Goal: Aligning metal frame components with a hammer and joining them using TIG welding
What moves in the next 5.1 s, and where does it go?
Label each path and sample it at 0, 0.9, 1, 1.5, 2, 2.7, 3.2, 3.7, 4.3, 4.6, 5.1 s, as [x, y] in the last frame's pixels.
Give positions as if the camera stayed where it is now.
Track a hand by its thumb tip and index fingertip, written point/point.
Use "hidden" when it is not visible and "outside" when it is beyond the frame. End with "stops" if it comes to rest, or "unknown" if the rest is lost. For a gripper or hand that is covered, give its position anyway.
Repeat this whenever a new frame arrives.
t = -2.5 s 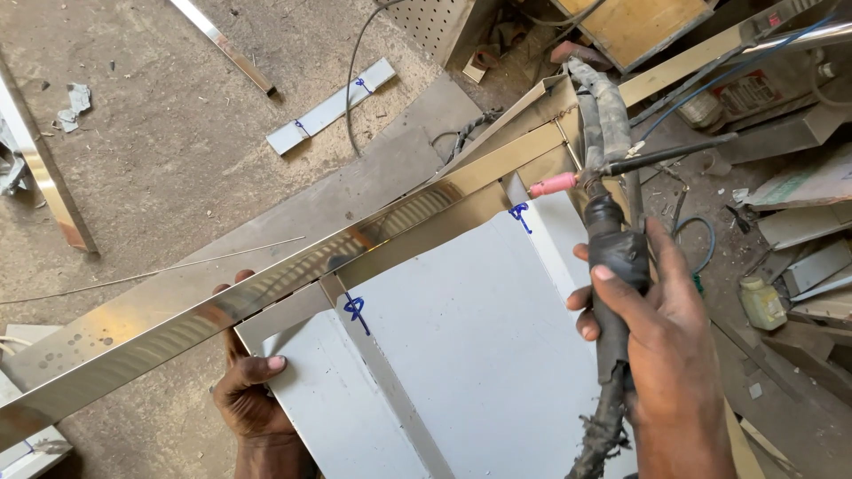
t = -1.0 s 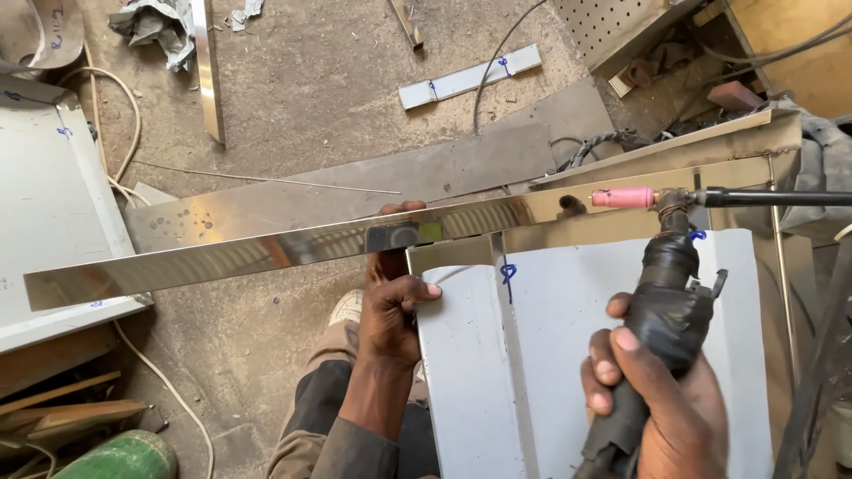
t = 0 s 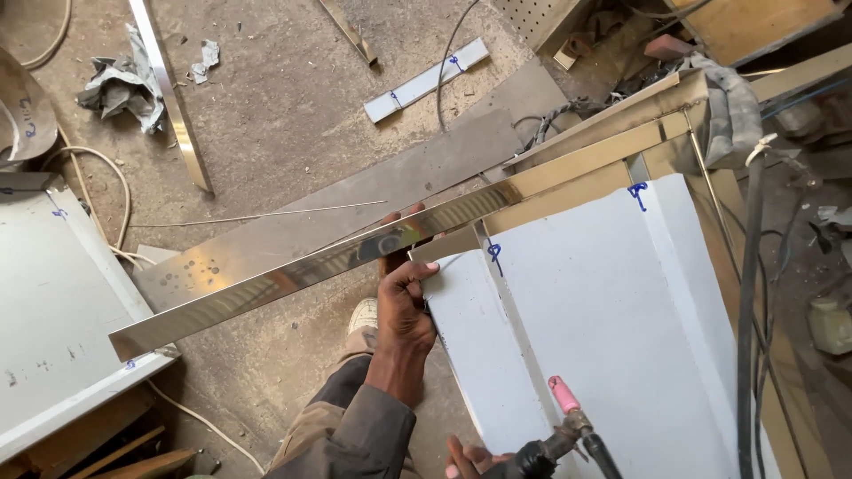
TIG welding torch with pink nozzle: [549, 447] outside outside outside outside outside [541, 475] [538, 462] [533, 453] [539, 457] [542, 456]
metal frame with white film-covered panel: [599, 319] [610, 361] [608, 366] [601, 365] [617, 360] [618, 367] [645, 368] [617, 353] [610, 354] [615, 364] [597, 353]
left hand: [435, 272]/[405, 241] [376, 278]/[383, 261] [359, 244]/[343, 220] [420, 265]/[360, 250] [421, 287]/[360, 252] [427, 258]/[418, 249] [503, 214]/[489, 229] [499, 228]/[498, 225] stops
right hand: [456, 465]/[452, 453] outside/[527, 476] [501, 478]/[531, 472] [485, 446]/[524, 447] [490, 442]/[531, 440] [497, 432]/[531, 442] [503, 426]/[534, 436] [506, 411]/[532, 427] [502, 408]/[530, 424] stops

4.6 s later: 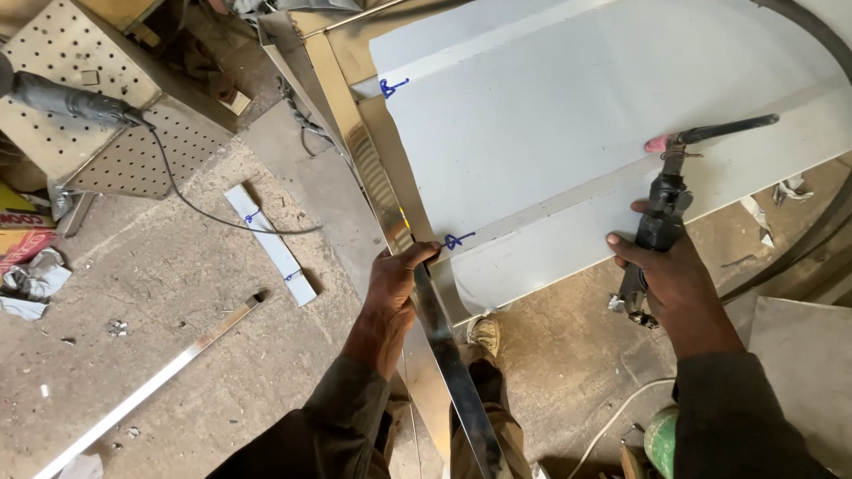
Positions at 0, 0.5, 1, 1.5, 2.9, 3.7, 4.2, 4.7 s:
TIG welding torch with pink nozzle: [664, 209] [664, 208] [660, 212] [664, 215] [656, 255] [654, 459] [509, 425] [509, 399]
metal frame with white film-covered panel: [579, 133] [567, 150] [537, 162] [545, 161] [485, 183] [478, 179] [477, 176] [473, 164]
left hand: [441, 245]/[438, 241] [438, 247]/[437, 245] [439, 247]/[437, 249] [446, 245]/[434, 239] [520, 294]/[514, 304] [544, 291]/[513, 294] [552, 284]/[523, 274] [543, 297]/[518, 283]
right hand: [615, 237]/[634, 207] [609, 241]/[630, 213] [609, 240]/[631, 213] [609, 236]/[637, 213] [612, 242]/[640, 243] [669, 463]/[660, 446] [522, 444]/[553, 412] [519, 415]/[540, 394]

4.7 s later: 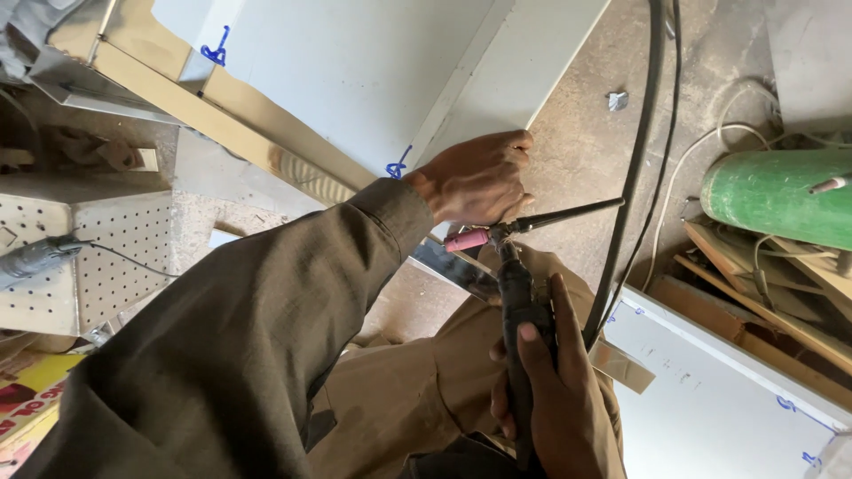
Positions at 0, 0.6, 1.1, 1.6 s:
TIG welding torch with pink nozzle: [523, 306] [657, 210] [535, 83] [508, 79]
metal frame with white film-covered panel: [359, 87] [378, 49] [378, 66] [404, 59]
left hand: [517, 171]/[482, 177] [499, 183]/[489, 200] [407, 252]/[393, 268] [440, 236]/[435, 229]
right hand: [537, 319]/[553, 279] [603, 240]/[618, 214] [493, 133]/[518, 90] [463, 146]/[495, 98]

